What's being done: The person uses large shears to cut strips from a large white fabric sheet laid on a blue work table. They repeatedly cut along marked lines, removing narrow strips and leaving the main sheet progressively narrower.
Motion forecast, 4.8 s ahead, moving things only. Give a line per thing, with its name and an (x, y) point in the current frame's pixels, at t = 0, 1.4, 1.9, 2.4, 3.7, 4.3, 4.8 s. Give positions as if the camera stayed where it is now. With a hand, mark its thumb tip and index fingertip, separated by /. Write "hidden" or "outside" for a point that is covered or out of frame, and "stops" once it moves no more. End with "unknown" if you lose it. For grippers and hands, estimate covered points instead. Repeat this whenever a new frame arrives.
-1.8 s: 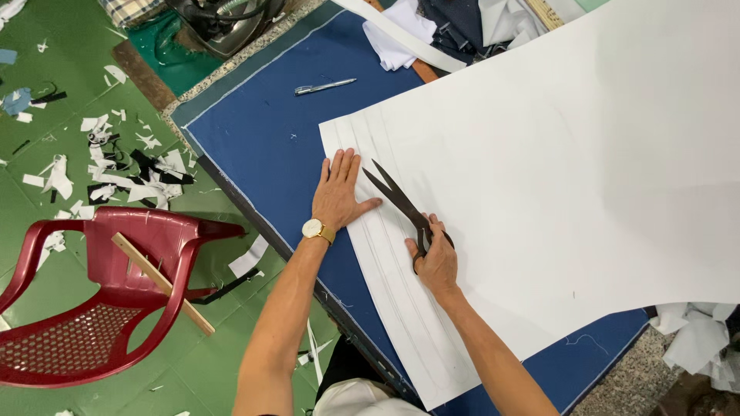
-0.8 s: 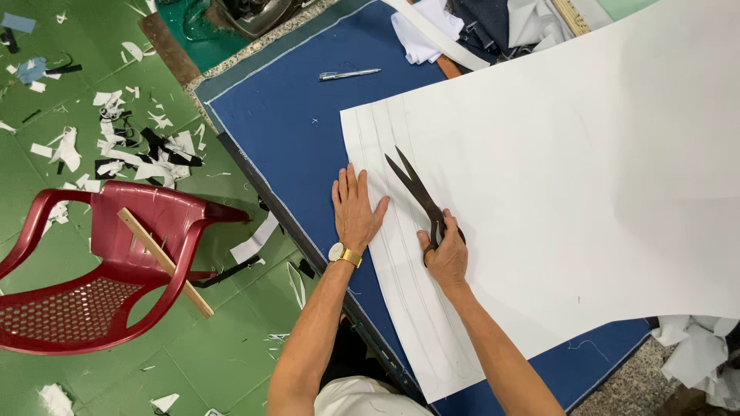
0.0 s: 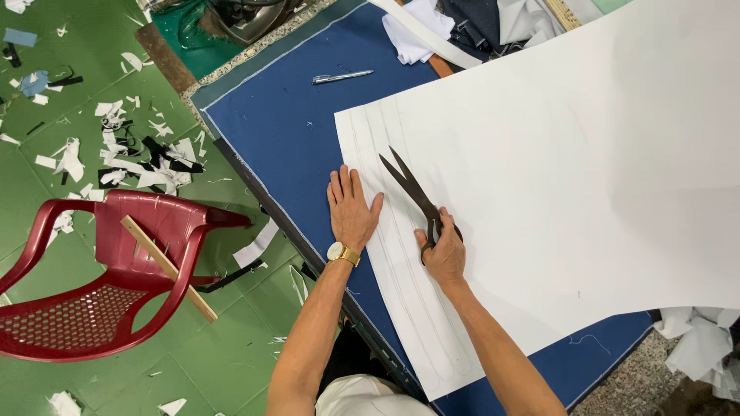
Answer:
large black shears: (427, 208) (604, 398) (592, 354) (595, 346) (589, 351) stops
large white fabric sheet: (547, 183) (555, 225) (508, 216) (546, 216) (533, 182) (511, 175) (491, 170)
left hand: (382, 195)/(355, 171) (380, 255)/(363, 247) (347, 298)/(344, 297) (352, 256)/(355, 270) (341, 203)/(345, 184) (312, 207)/(318, 211) (309, 206)/(314, 214)
right hand: (416, 232)/(440, 219) outside (575, 377)/(585, 380) (571, 370)/(597, 366) (336, 224)/(350, 194) (318, 227)/(310, 196) (313, 222)/(312, 193)

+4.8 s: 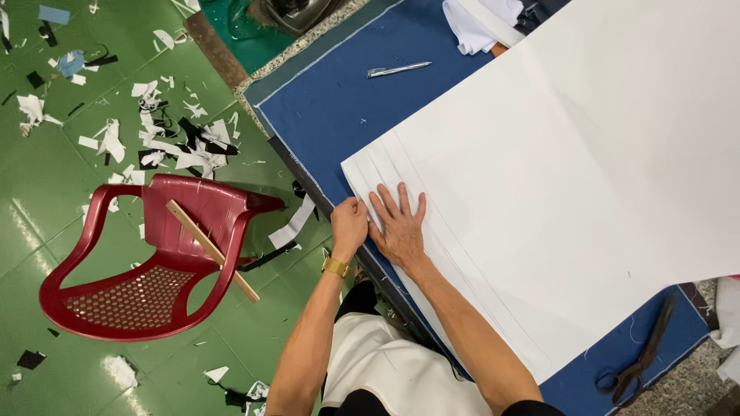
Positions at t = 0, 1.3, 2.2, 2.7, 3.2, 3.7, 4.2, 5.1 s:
large white fabric sheet: (561, 173) (562, 170) (558, 170) (564, 174) (583, 180) (586, 175) (586, 174) (564, 165)
left hand: (360, 203)/(364, 210) (368, 186)/(371, 191) (367, 196)/(370, 186) (386, 209)/(374, 188) (391, 205)/(371, 170) (394, 212)/(373, 153) stops
right hand: (369, 222)/(368, 192) (380, 199)/(369, 169) (365, 197)/(370, 165) (382, 224)/(386, 195) (417, 276)/(427, 247) (417, 276)/(427, 247) (392, 210)/(396, 179) (391, 141)/(402, 101)

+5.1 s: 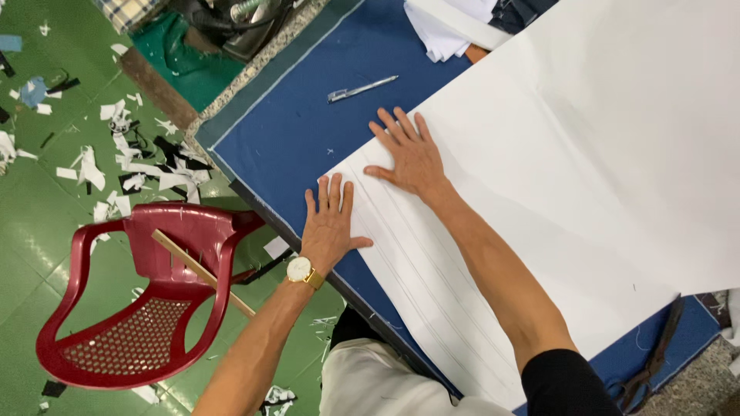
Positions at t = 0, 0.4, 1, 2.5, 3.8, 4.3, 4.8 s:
large white fabric sheet: (555, 185) (556, 199) (558, 223) (575, 286) (585, 241) (575, 246) (586, 227)
left hand: (373, 245)/(349, 185) (373, 245)/(349, 183) (376, 242)/(350, 197) (485, 400)/(452, 352) (457, 356)/(428, 292) (438, 317)/(423, 294) (433, 306)/(406, 243)
right hand: (363, 171)/(371, 124) (400, 332)/(390, 303) (443, 333)/(441, 304) (489, 404)/(489, 372) (620, 397)/(638, 376) (624, 395)/(645, 372) (621, 386)/(642, 365)

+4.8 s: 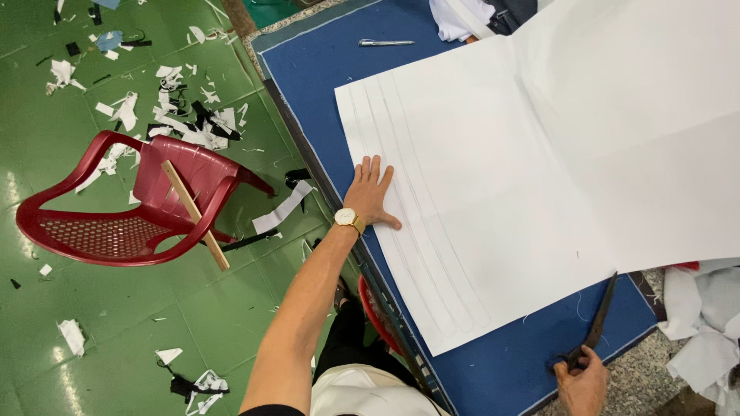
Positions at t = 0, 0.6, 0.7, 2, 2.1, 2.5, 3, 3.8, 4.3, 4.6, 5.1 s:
large black shears: (590, 340) (592, 337) (591, 340) (447, 337) (449, 338) (475, 378) (484, 405) (476, 389) (475, 382) stops
large white fabric sheet: (538, 164) (532, 164) (531, 166) (517, 206) (518, 208) (511, 212) (504, 223) stops
left hand: (401, 230)/(391, 166) (393, 195)/(384, 156) (392, 196)/(382, 158) (400, 252)/(384, 197) (398, 253)/(384, 196) (395, 255)/(385, 190) (394, 251)/(385, 189) stops
right hand: (561, 362)/(583, 349) (563, 362)/(594, 350) (564, 364)/(597, 357) (451, 377)/(454, 356) (454, 379)/(456, 359) outside/(482, 404) outside outside/(482, 407) outside/(479, 397) stops

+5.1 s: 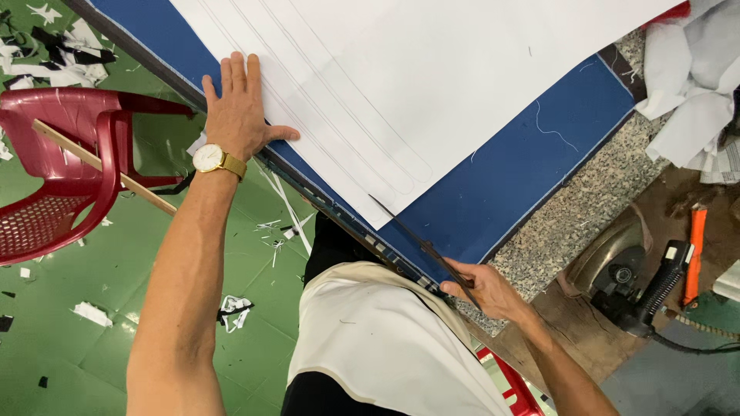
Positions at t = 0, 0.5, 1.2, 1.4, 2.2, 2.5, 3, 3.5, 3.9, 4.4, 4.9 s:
large black shears: (427, 247) (426, 248) (425, 247) (426, 246) (413, 239) (412, 239) (406, 233) (397, 226) (393, 221) (385, 214) (376, 204)
large white fabric sheet: (422, 55) (422, 55) (421, 51) (420, 51) (421, 49) (422, 50) (421, 47) (421, 41) (420, 33) (421, 28) (419, 17)
right hand: (445, 288)/(439, 258) (441, 288)/(437, 259) (439, 286)/(440, 257) (440, 285)/(440, 257) (424, 273)/(425, 248) (423, 274)/(418, 251) (416, 265)/(417, 246) (407, 260)/(410, 238) (404, 253)/(404, 235) (394, 246)/(397, 229) (381, 238)/(387, 220)

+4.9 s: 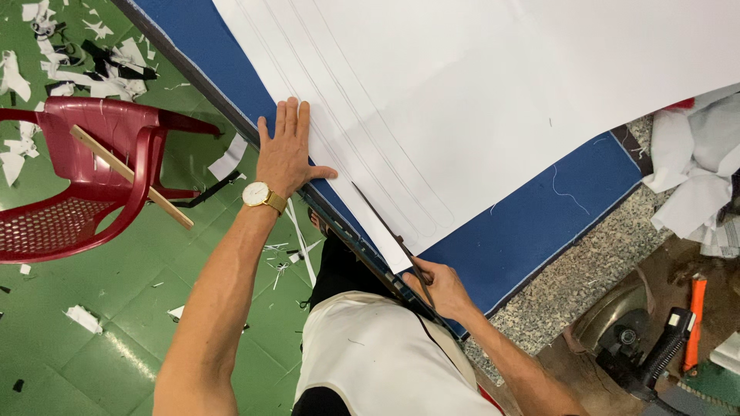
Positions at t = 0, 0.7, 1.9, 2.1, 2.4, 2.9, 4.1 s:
large black shears: (400, 244) (397, 238) (377, 219) stops
large white fabric sheet: (459, 87) (459, 78) (460, 70) (461, 68) (460, 65) (472, 49) (472, 39)
left hand: (341, 179)/(305, 105) (341, 179)/(307, 106) (340, 178)/(305, 106) (341, 178)/(306, 107) (341, 179)/(303, 106) (319, 147)/(306, 114) (314, 148)/(283, 65)
right hand: (403, 277)/(408, 259) (402, 273)/(406, 256) (376, 248)/(382, 234) (379, 249)/(380, 235) (383, 249)/(381, 237) (381, 251)/(382, 237) (382, 256)/(379, 233)

